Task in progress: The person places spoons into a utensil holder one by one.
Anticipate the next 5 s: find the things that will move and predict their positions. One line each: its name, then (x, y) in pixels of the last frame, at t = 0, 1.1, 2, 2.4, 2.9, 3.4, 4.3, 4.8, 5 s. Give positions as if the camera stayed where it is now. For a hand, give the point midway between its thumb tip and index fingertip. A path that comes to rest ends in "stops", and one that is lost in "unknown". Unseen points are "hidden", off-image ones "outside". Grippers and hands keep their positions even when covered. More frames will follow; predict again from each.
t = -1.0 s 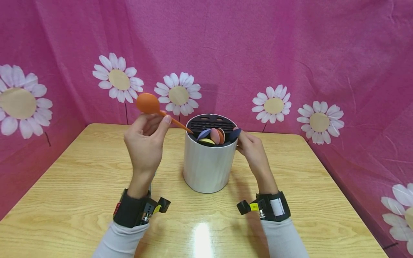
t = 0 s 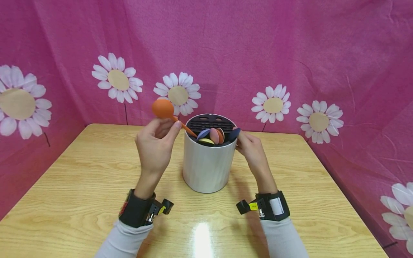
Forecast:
orange spoon: (172, 117) (180, 119) (186, 121) (189, 123) (191, 124) (221, 138) stops
left hand: (181, 121) (191, 127) (197, 131) (199, 134) (199, 134) (199, 134) (198, 135) (180, 129) (170, 127)

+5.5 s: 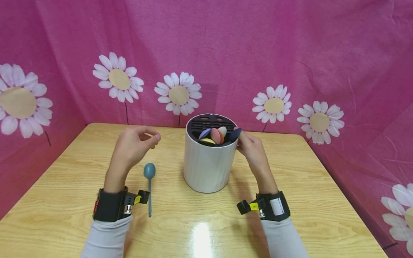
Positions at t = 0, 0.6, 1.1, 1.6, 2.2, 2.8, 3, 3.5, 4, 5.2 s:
teal spoon: (150, 184) (150, 184) (150, 184) (150, 184) (151, 186) (158, 186) (161, 186) (162, 186) (164, 181) (165, 161)
left hand: (164, 136) (161, 156) (161, 167) (160, 171) (161, 177) (165, 179) (168, 180) (168, 182) (168, 183) (169, 160)

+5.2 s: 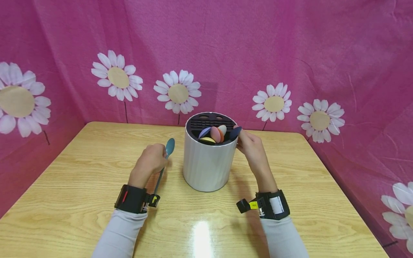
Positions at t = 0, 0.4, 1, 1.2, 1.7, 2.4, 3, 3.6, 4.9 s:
teal spoon: (165, 161) (166, 155) (168, 146) (169, 143) (168, 140) (169, 136) (168, 134) (169, 133) (170, 130)
left hand: (169, 159) (170, 154) (173, 146) (174, 142) (173, 138) (173, 135) (174, 134) stops

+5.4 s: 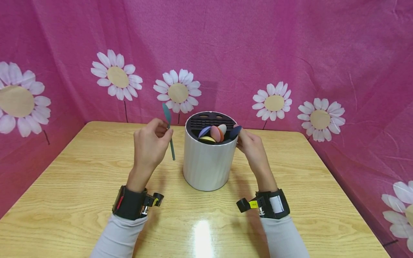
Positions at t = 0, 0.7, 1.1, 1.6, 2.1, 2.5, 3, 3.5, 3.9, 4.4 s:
teal spoon: (170, 128) (171, 126) (168, 120) (168, 119) (163, 116) (161, 114) (158, 112) (157, 111) (158, 111) (167, 114)
left hand: (175, 128) (176, 127) (174, 122) (175, 120) (170, 118) (168, 117) (166, 116) (164, 115) (167, 113) (177, 117)

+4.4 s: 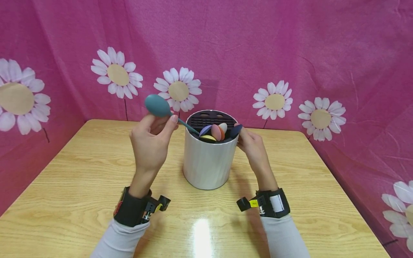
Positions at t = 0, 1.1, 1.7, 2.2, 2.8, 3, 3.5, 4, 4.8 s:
teal spoon: (168, 113) (179, 120) (181, 120) (181, 119) (183, 118) (182, 118) (181, 116) (181, 115) (183, 118)
left hand: (178, 116) (192, 125) (194, 127) (194, 126) (196, 127) (195, 126) (193, 124) (193, 125) (195, 127)

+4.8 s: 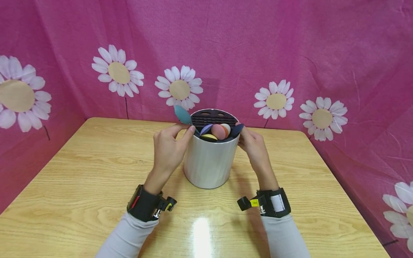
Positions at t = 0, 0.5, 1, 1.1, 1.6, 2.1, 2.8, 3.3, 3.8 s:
teal spoon: (185, 117) (186, 115) (185, 116) (185, 116) (216, 120) stops

